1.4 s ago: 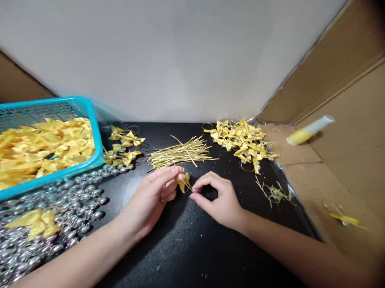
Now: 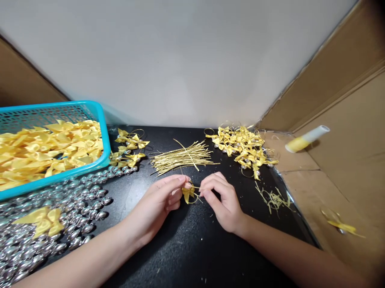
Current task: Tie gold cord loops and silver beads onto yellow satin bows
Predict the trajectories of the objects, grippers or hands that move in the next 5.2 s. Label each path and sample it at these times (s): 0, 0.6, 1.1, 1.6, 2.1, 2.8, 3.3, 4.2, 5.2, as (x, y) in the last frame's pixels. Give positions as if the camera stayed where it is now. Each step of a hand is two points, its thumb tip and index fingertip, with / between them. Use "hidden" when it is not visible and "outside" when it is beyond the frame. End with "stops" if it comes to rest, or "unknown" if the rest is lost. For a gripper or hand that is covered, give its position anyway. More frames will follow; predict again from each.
long gold cord: (196, 188) (195, 186) (191, 177) (182, 174) (179, 171) (187, 165) (190, 164) (189, 162) (186, 157)
left hand: (189, 177)/(189, 186) (192, 177)/(192, 182) (183, 168)/(180, 177) (166, 152)/(166, 160) (156, 142)/(156, 148) (192, 137)/(191, 142) (195, 129)/(192, 136) (186, 123)/(187, 128) (174, 118)/(173, 120)
right hand: (204, 190)/(202, 200) (202, 188)/(203, 202) (200, 187)/(199, 198) (198, 188)/(197, 198) (201, 189)/(197, 188) (188, 183)/(187, 184) (189, 182)/(188, 184) (191, 184)/(191, 187) (190, 189)/(193, 194)

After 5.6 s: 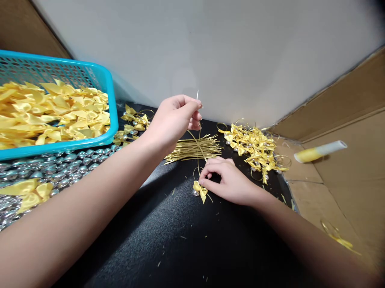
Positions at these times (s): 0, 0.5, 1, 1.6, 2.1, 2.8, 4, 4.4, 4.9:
yellow satin bow with silver bead: (200, 190) (202, 192) (204, 197) (204, 197) (203, 195) (210, 191) (210, 196) (211, 197) (206, 197)
long gold cord: (199, 152) (199, 152) (200, 153) (195, 164) (193, 169) (199, 169) stops
left hand: (201, 107)/(199, 110) (198, 102)/(197, 106) (194, 100)/(194, 104) (199, 118)/(199, 123) (193, 186)/(193, 191) (203, 185)/(200, 187) (204, 187)/(202, 192) (205, 188)/(202, 192) (206, 187)/(198, 192)
right hand: (201, 181)/(203, 186) (203, 182)/(205, 188) (205, 185)/(207, 193) (203, 189)/(206, 195) (203, 185)/(205, 193) (205, 179)/(207, 187) (208, 186)/(210, 192) (208, 185)/(209, 192) (209, 183)/(208, 192)

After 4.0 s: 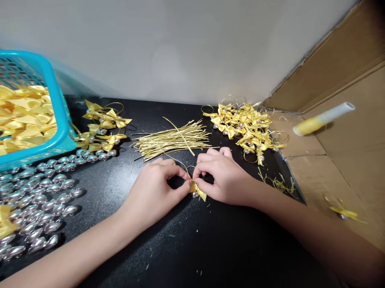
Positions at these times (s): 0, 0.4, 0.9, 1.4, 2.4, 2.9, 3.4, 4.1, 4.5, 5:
yellow satin bow with silver bead: (197, 190) (199, 190) (193, 191) (193, 193) (190, 191) (188, 191) (185, 187) stops

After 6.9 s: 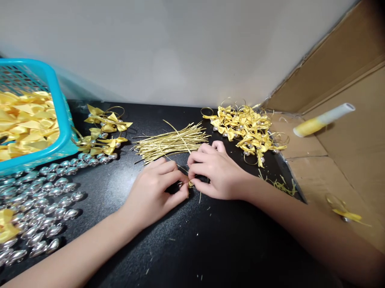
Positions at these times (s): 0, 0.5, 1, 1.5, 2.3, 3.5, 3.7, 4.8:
yellow satin bow with silver bead: (188, 185) (187, 186) (184, 189) (186, 187) (186, 188) (184, 190) (185, 191) (187, 193)
long gold cord: (183, 169) (190, 172) (194, 177) (193, 175) (193, 174) (192, 173) (193, 173) (186, 168)
left hand: (188, 182)/(185, 187) (185, 185)/(183, 186) (189, 179)/(188, 181) (187, 173)/(189, 177) (191, 172)/(190, 177) (190, 176)/(185, 181) (188, 178)/(184, 184) (180, 189)/(187, 181)
right hand: (193, 178)/(196, 182) (195, 173)/(197, 178) (194, 174)/(197, 177) (196, 168)/(198, 173) (193, 165)/(196, 169) (196, 161)/(193, 164) (197, 159)/(196, 164) (192, 181)/(195, 186)

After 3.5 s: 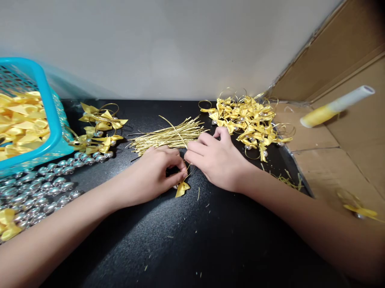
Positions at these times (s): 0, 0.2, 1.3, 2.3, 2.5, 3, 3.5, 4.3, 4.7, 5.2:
yellow satin bow with silver bead: (182, 187) (182, 188) (185, 190) (181, 213) (183, 209) (182, 186) (182, 183) (183, 189) (184, 191) (185, 196)
long gold cord: (189, 170) (190, 170) (180, 165) (171, 175) (180, 170) (168, 166) (170, 168) (169, 168) (171, 173) (176, 178)
left hand: (187, 172)/(182, 177) (185, 175)/(182, 181) (177, 186)/(185, 178) (151, 208)/(169, 210) (150, 202)/(168, 203) (176, 188)/(174, 207) (171, 194)/(182, 196) (178, 188)/(175, 213) (178, 184)/(177, 212) (183, 196)/(169, 215)
right hand: (193, 157)/(191, 160) (194, 155)/(193, 160) (189, 178)/(193, 183) (205, 201)/(206, 211) (213, 202)/(202, 205) (202, 190)/(205, 202) (192, 190)/(191, 197) (186, 187)/(191, 193) (187, 182)/(194, 196) (191, 185)/(189, 183)

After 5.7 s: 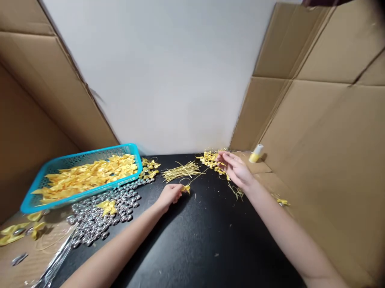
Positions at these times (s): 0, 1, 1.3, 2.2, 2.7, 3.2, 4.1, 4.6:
long gold cord: (202, 174) (210, 190) (210, 193) (210, 200) stops
left hand: (186, 184)/(185, 193) (183, 185)/(180, 190) (182, 181)/(178, 180) (160, 194)/(160, 190) (154, 190)/(160, 186) (152, 187)/(160, 185) (159, 188)/(164, 189) (158, 187)/(164, 188)
right hand: (222, 154)/(220, 154) (230, 188)/(231, 184) (231, 187)/(233, 183) unknown

